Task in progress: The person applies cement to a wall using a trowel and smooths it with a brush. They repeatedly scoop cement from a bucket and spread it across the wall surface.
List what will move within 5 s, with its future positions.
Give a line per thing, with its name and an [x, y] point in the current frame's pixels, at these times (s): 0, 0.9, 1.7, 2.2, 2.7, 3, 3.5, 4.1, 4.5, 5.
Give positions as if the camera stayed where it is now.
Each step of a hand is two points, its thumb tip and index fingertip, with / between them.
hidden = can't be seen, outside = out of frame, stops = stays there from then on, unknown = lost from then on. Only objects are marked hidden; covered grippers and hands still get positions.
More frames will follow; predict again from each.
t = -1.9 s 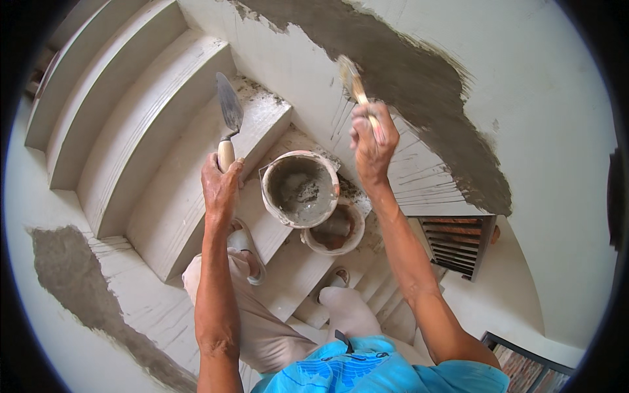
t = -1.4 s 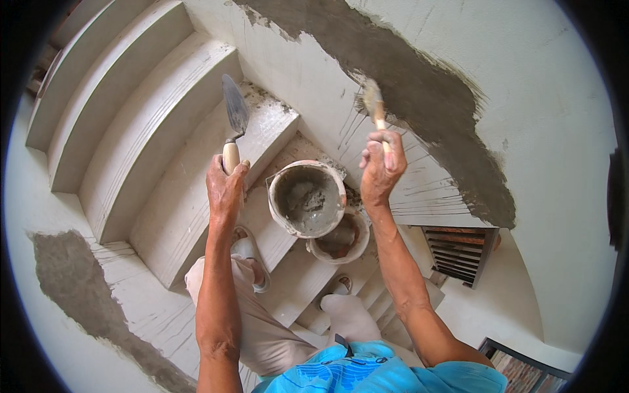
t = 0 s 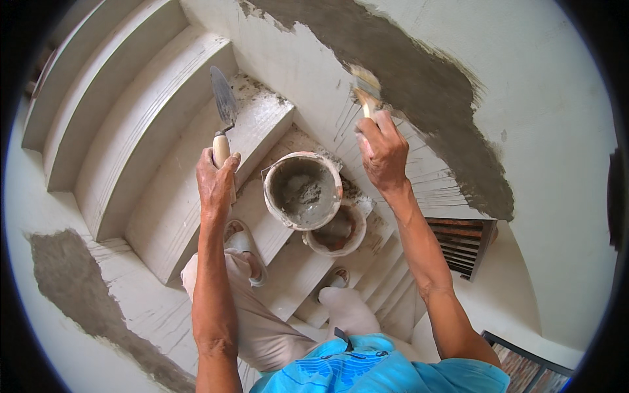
metal trowel with wooden handle: [226, 115] [236, 119] [231, 121] [237, 123] [240, 126] [238, 127] [238, 127] [242, 128] [248, 128] [249, 130]
paintbrush with wooden handle: [368, 101] [357, 102] [392, 136] [389, 146] [422, 165] [447, 182] [464, 211] [462, 218] [472, 233] [479, 234]
left hand: [237, 153]/[227, 157] [244, 158]/[233, 161] [241, 162]/[230, 164] [245, 163]/[235, 166] [250, 165]/[239, 167] [246, 165]/[235, 167] [245, 164]/[236, 164] [247, 161]/[236, 163] stops
right hand: [362, 134]/[361, 129] [354, 126]/[354, 122] [382, 162]/[384, 161] [379, 170]/[380, 167] [412, 189]/[415, 187] [427, 201]/[431, 200] [450, 228]/[451, 228] [453, 235]/[453, 236] [462, 249]/[464, 248] [468, 254]/[470, 253]

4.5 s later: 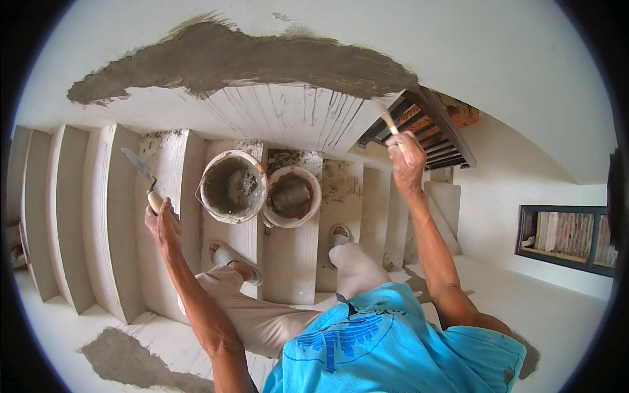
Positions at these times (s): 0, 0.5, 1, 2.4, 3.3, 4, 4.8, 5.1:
paintbrush with wooden handle: [389, 122] [396, 118] [412, 113] [389, 129] [386, 93] [406, 114] [343, 75] [391, 92]
right hand: [391, 144]/[392, 142] [399, 146]/[399, 143] [401, 143]/[403, 140] [386, 156]/[385, 157] [388, 124]/[387, 125] [409, 141]/[410, 140] [354, 104]/[352, 105] [392, 125]/[393, 122]

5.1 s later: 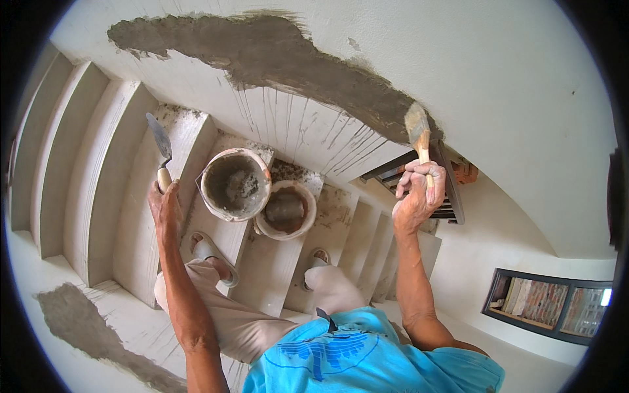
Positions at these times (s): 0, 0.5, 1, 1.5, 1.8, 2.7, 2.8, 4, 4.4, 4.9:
paintbrush with wooden handle: [422, 142] [411, 137] [409, 138] [390, 128] [379, 109] [381, 111] [408, 129] [446, 160] [440, 152] [458, 180]
right hand: [414, 172]/[416, 169] [401, 165]/[401, 164] [398, 168]/[400, 166] [385, 166]/[388, 166] [377, 146]/[380, 143] [382, 153]/[383, 148] [404, 163]/[403, 158] [439, 179]/[436, 180] [435, 172]/[433, 173] [452, 194]/[450, 194]

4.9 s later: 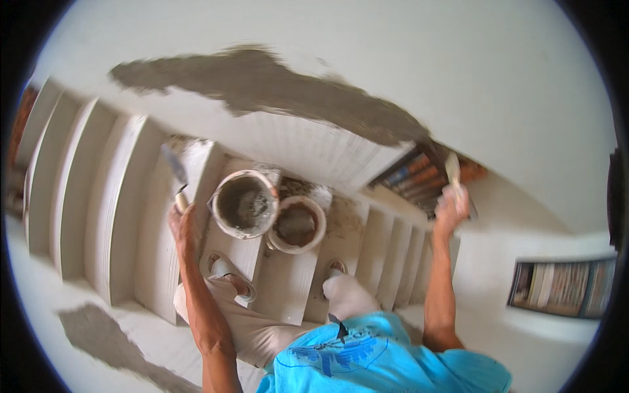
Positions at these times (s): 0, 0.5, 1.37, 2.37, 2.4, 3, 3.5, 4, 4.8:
metal trowel with wooden handle: [181, 178] [173, 172] [165, 170] [162, 168] [163, 168] stops
paintbrush with wooden handle: [454, 177] [359, 211] [120, 50] [128, 47] [131, 46] [151, 43] [161, 46] [152, 48] [228, 130]
left hand: [192, 204]/[186, 205] [190, 196]/[184, 200] [180, 193]/[178, 198] [176, 190]/[173, 196] [176, 190]/[174, 196] stops
right hand: [450, 191]/[448, 191] [365, 217]/[358, 210] [119, 45]/[118, 48] [121, 41]/[128, 42] [123, 41]/[130, 42] [139, 38]/[153, 38] [153, 35]/[163, 39] [153, 38]/[153, 42] [249, 146]/[245, 142]

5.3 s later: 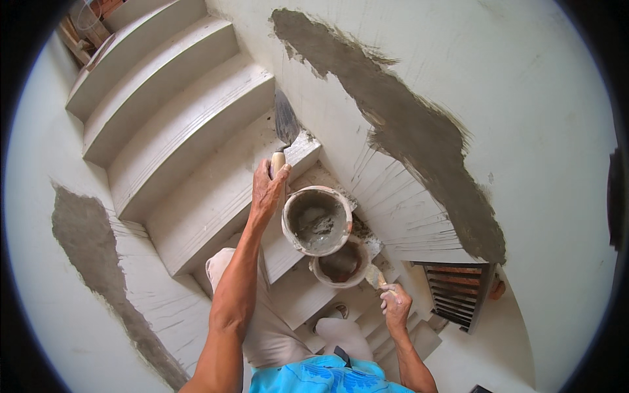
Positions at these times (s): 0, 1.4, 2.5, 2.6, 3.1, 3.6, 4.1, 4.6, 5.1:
metal trowel with wooden handle: [286, 137] [340, 94] [341, 83] [353, 92] [361, 98] [361, 103] [368, 109] [354, 112] [368, 129]
paintbrush with wooden handle: [382, 284] [392, 339] [395, 345] [393, 346] [397, 343] [398, 351] hidden hidden hidden
left hand: [288, 165]/[279, 169] [340, 121]/[338, 130] [343, 106]/[342, 117] [354, 115]/[353, 127] [361, 124]/[360, 133] [361, 131]/[359, 139] [366, 139]/[363, 147] [356, 141]/[351, 147] [368, 157]/[365, 162]
right hand: [386, 294]/[383, 289] [395, 341]/[394, 341] [399, 345]/[397, 347] [398, 346]/[396, 348] [401, 343]/[398, 345] [401, 348]/[399, 349] [401, 350]/[399, 351] stops

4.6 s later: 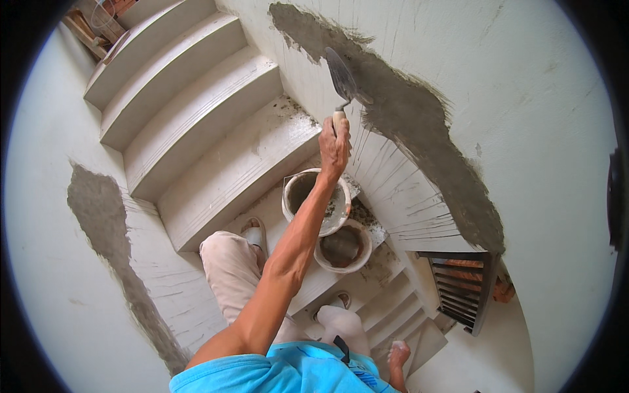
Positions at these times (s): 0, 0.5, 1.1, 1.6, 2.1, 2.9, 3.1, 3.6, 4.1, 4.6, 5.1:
metal trowel with wooden handle: [344, 92] [358, 108] [373, 120] [406, 165] [419, 162] [397, 144] [397, 122] [385, 129] [400, 165] [427, 195] [435, 198]
left hand: [346, 120]/[343, 126] [358, 136]/[356, 142] [369, 152]/[365, 155] [392, 191]/[387, 189] [407, 191]/[401, 182] [390, 177]/[382, 169] [396, 152]/[391, 152] [385, 159]/[379, 161] [389, 196]/[384, 189] [413, 220]/[406, 210] [425, 225]/[418, 211]
right hand: [396, 345]/[392, 346] [394, 347]/[392, 347] [391, 350]/[387, 350] [389, 351]/[386, 350] [382, 358]/[381, 357] [387, 356]/[384, 355] [388, 356]/[384, 356] [386, 358]/[382, 358] [386, 359]/[383, 357] [381, 361]/[377, 360] [376, 361]/[374, 360]

